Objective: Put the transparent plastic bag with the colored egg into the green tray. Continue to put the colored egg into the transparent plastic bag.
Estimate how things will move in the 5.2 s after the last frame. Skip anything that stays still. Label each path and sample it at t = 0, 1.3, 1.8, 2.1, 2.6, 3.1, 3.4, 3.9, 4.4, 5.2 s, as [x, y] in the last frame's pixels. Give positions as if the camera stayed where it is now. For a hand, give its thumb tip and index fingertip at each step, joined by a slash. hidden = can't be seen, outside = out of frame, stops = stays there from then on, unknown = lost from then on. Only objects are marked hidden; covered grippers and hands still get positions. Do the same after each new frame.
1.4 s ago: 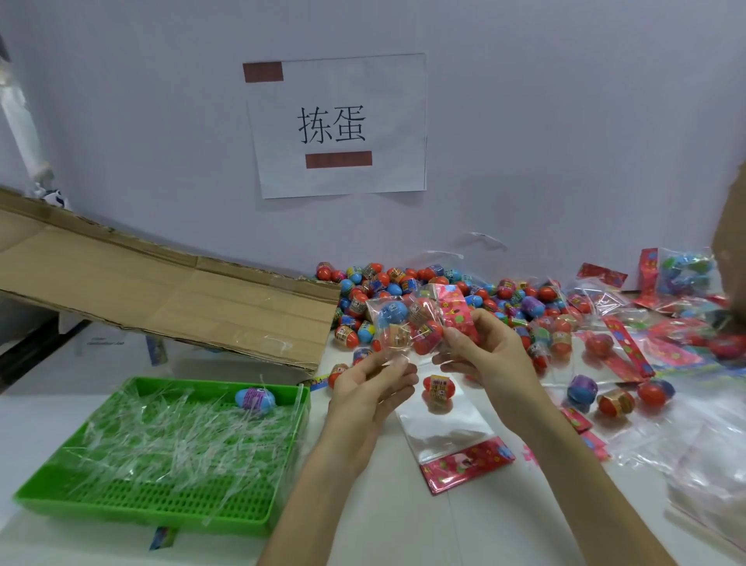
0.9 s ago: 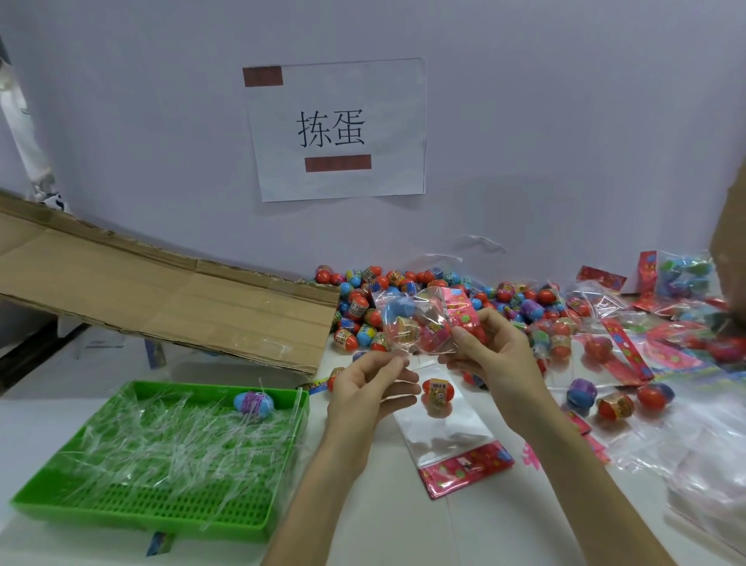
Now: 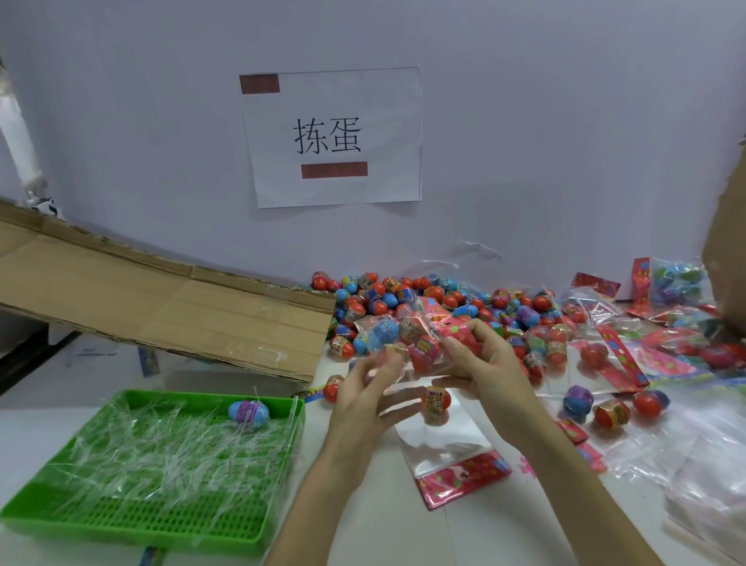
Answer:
clear bag filled with toy eggs: [417, 336] [418, 349] [425, 371] [443, 358] [548, 335] [649, 313] stops
clear bag with red header: [446, 447] [446, 447] [446, 447] [446, 447] [446, 447] [446, 447] [433, 439] [427, 413] [420, 374] [437, 416]
red egg with patterned wrapper: [436, 401] [436, 401] [436, 401] [436, 401] [436, 401] [436, 401] [419, 386] [417, 383] hidden hidden
left hand: [404, 357]/[399, 357] [392, 369]/[390, 358] [407, 369]/[389, 342] [355, 353]/[364, 342] [371, 358]/[390, 361] [379, 368]/[393, 371] [403, 395]/[414, 391] [399, 384]/[411, 381] [429, 377]/[441, 388] [435, 384]/[400, 428]
right hand: [443, 339]/[441, 341] [437, 342]/[427, 338] [440, 348]/[432, 348] [465, 339]/[459, 343] [553, 284]/[542, 270] [459, 383]/[457, 379] [428, 452]/[417, 410] [427, 393]/[430, 410] [440, 365]/[429, 377] [502, 324]/[483, 323]

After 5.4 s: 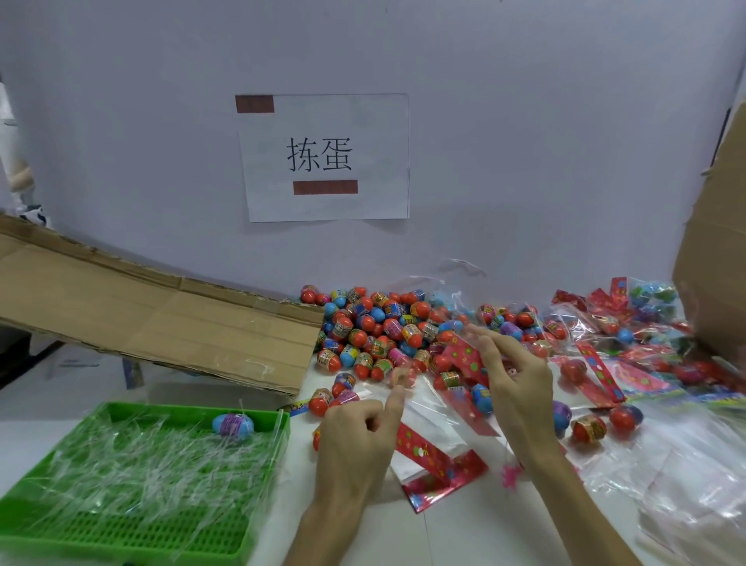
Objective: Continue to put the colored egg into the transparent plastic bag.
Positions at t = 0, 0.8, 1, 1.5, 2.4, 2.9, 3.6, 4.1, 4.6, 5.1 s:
clear bag with red header: [420, 432] [376, 403] [382, 413] [387, 409] [398, 429] [406, 456] [405, 459] [407, 464] [399, 438] [404, 438]
clear bag with red header: [464, 373] [471, 484] stops
red egg with blue wrapper: hidden hidden [469, 397] [472, 364] [454, 340] [442, 358] [408, 390] [388, 419] [366, 404] [364, 405]
left hand: [404, 388]/[371, 443] [351, 384]/[365, 372] [353, 396]/[373, 376] [354, 377]/[374, 362] [385, 380]/[385, 392] [415, 409]/[405, 424] [417, 401]/[414, 396] [417, 410]/[415, 398] [392, 393]/[390, 387] [391, 392]/[391, 388]
right hand: [481, 338]/[471, 327] [443, 371]/[436, 354] [456, 403]/[445, 387] [459, 360]/[452, 345] [461, 350]/[469, 329] [443, 364]/[443, 348] [415, 401]/[407, 375] [403, 407]/[395, 401] [443, 387]/[457, 345] [450, 398]/[445, 371]

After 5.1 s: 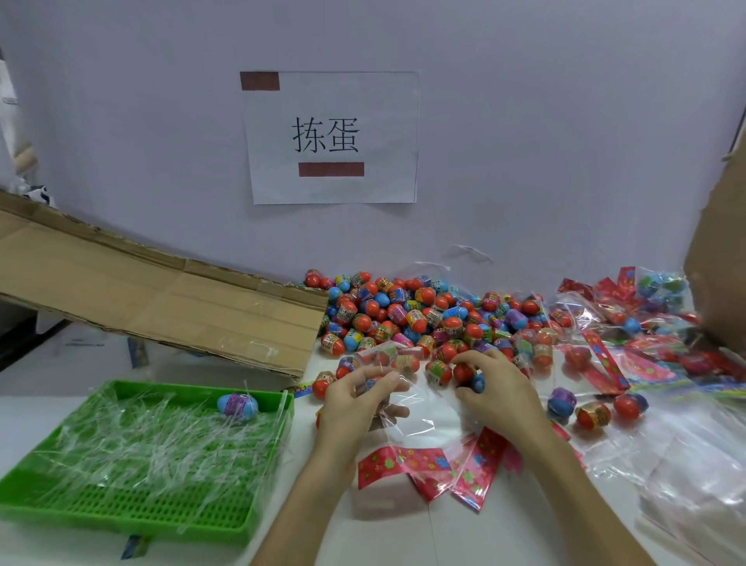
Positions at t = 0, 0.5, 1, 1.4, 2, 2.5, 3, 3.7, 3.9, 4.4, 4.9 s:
clear bag with red header: [408, 420] [413, 425] [419, 439] [421, 447] [421, 453] [419, 453] [419, 455] [417, 461] [416, 461] [418, 457] [411, 435]
red egg with blue wrapper: [367, 387] [371, 389] hidden hidden hidden hidden hidden hidden hidden [415, 441] [402, 418]
red egg with gold wrapper: [465, 372] [469, 334] [468, 335] [456, 343] [451, 369] [451, 394] [449, 397] [448, 410] [453, 421] [454, 421] [434, 393]
blue toy egg: [479, 382] [480, 359] [490, 357] [484, 362] [481, 382] [479, 386] [477, 377] [445, 376] [445, 385] [431, 399] [408, 383]
left hand: [395, 375]/[395, 371] [405, 378]/[407, 372] [428, 390]/[433, 387] [433, 394]/[443, 394] [437, 401]/[444, 396] [434, 403]/[445, 401] [434, 403]/[442, 391] [444, 410]/[450, 397] [442, 415]/[453, 399] [438, 408]/[447, 399] [418, 388]/[422, 382]
right hand: [453, 383]/[449, 357] [467, 334]/[467, 323] [482, 329]/[469, 320] [469, 340]/[455, 333] [457, 357]/[444, 355] [459, 348]/[443, 378] [468, 354]/[449, 367] [449, 369]/[445, 358] [448, 377]/[443, 366] [449, 353]/[418, 370] [445, 380]/[438, 360]

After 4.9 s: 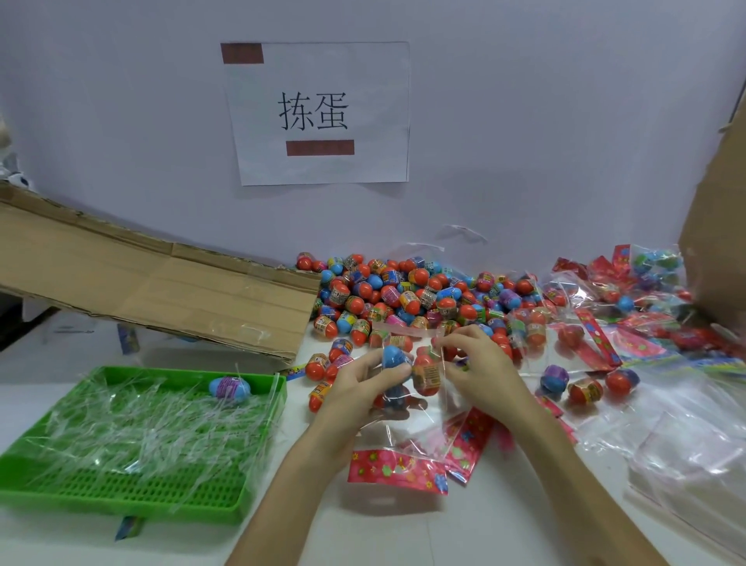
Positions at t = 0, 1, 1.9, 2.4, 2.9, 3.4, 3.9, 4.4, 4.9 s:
clear bag with red header: [403, 414] [406, 428] [402, 423] [405, 427] [386, 384] [398, 411] [395, 410] [416, 368] [417, 357]
red egg with blue wrapper: [395, 398] [403, 411] [393, 405] [392, 423] [380, 404] [382, 431] [381, 426] [406, 385] [435, 365]
red egg with gold wrapper: [427, 372] [433, 394] [422, 406] [418, 429] [407, 387] [416, 421] [412, 418] [431, 388] [400, 375]
blue toy egg: [395, 359] [401, 374] [390, 369] [399, 400] [378, 376] [387, 403] [385, 401] [406, 354] [424, 341]
red egg with green wrapper: hidden [431, 328] [422, 368] [426, 396] [399, 354] [416, 392] [415, 390] [434, 359] [413, 359]
left hand: [410, 367]/[415, 361] [423, 379]/[426, 373] [412, 371]/[416, 365] [411, 380]/[419, 374] [384, 344]/[383, 333] [399, 373]/[398, 354] [393, 369]/[396, 346] [396, 347]/[410, 352] [401, 343]/[403, 343]
right hand: [438, 360]/[431, 341] [450, 319]/[433, 308] [429, 353]/[420, 349] [421, 364]/[417, 374] [404, 358]/[402, 350] [408, 366]/[412, 366] [400, 363]/[407, 362] [431, 336]/[423, 335] [434, 318]/[411, 337]

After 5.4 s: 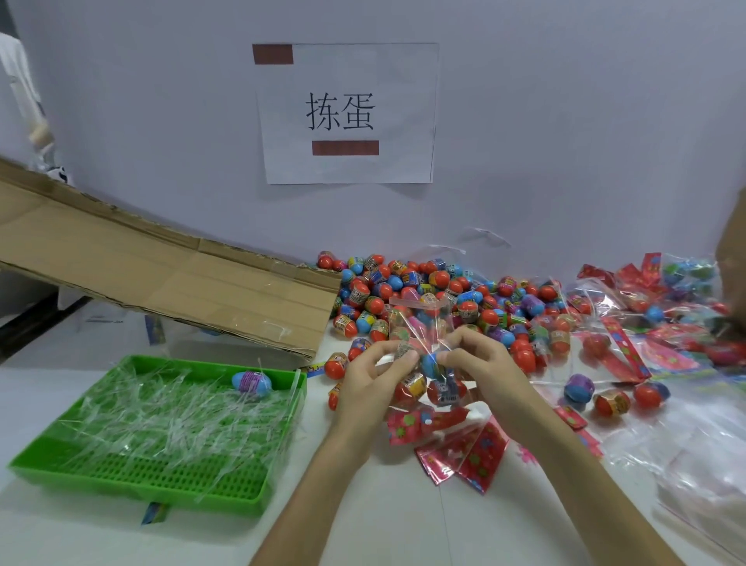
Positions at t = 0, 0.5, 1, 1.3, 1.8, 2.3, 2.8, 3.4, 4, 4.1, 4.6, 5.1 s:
clear bag with red header: [424, 373] [413, 372] [413, 377] [413, 385] [408, 391] [388, 374] [378, 372] [410, 395] [424, 413] [424, 415] [429, 420] [431, 424]
red egg with blue wrapper: [445, 391] [428, 394] [430, 397] [432, 399] [425, 404] [408, 381] [397, 378] [429, 412] [449, 439] [449, 441] [446, 452] [444, 456]
red egg with gold wrapper: [409, 386] [393, 389] [396, 394] [396, 399] [390, 406] [375, 391] [363, 390] [394, 411] [411, 431] [412, 433] [412, 436] [413, 441]
blue toy egg: [434, 365] [424, 366] [426, 370] [424, 374] [417, 380] [396, 357] [383, 357] [419, 385] [439, 410] [439, 412] [441, 418] [445, 423]
red egg with green wrapper: [413, 360] [394, 359] [392, 365] [385, 371] [381, 379] [362, 367] [350, 366] [390, 379] [417, 398] [418, 398] [423, 402] [422, 404]
left hand: [415, 350]/[414, 345] [391, 340]/[399, 334] [384, 340]/[391, 334] [375, 342]/[389, 339] [368, 349]/[377, 336] [342, 340]/[346, 330] [331, 336]/[336, 328] [376, 346]/[387, 338] [408, 353]/[426, 340] [409, 356]/[427, 341] [415, 361]/[436, 345] [415, 363]/[436, 348]
right hand: [432, 354]/[442, 362] [443, 340]/[440, 343] [449, 343]/[444, 350] [443, 349]/[439, 356] [442, 344]/[438, 363] [426, 383]/[430, 388] [420, 403]/[424, 413] [439, 343]/[448, 349] [419, 354]/[419, 341] [419, 354]/[420, 344] [427, 348]/[425, 353] [439, 340]/[437, 347]

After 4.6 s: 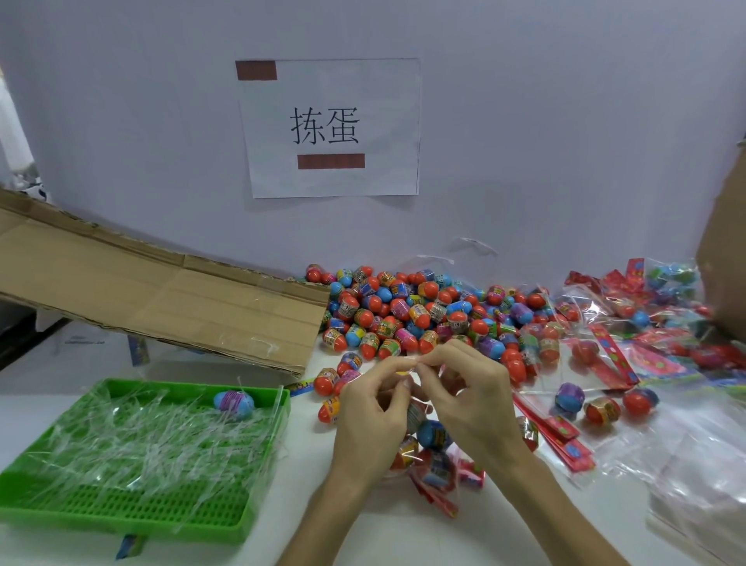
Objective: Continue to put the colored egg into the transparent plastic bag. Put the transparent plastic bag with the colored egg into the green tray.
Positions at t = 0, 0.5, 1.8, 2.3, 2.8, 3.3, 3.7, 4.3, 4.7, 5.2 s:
clear bag with red header: [420, 436] [422, 441] hidden hidden [415, 431] [402, 397] [395, 398] [409, 385] [411, 385] [419, 384]
red egg with blue wrapper: [438, 469] [436, 473] hidden hidden [435, 439] [423, 410] [416, 413] [428, 398] [430, 396] [438, 392]
red egg with gold wrapper: [403, 454] [405, 458] hidden hidden [401, 439] [389, 416] [381, 416] [393, 402] [395, 399] [404, 399]
blue toy egg: [432, 434] [436, 438] hidden hidden [424, 415] [411, 384] [405, 388] [417, 372] [421, 372] [427, 368]
red egg with green wrapper: [414, 418] [413, 420] hidden hidden [394, 409] [380, 388] [373, 387] [388, 377] [391, 373] [394, 374]
right hand: [416, 362]/[415, 368] [429, 354]/[426, 360] [245, 451]/[237, 466] [243, 532]/[218, 493] [422, 334]/[417, 326] [430, 362]/[427, 368] [409, 366]/[402, 366] [426, 355]/[415, 350] [435, 352]/[408, 342] [435, 344]/[430, 328]

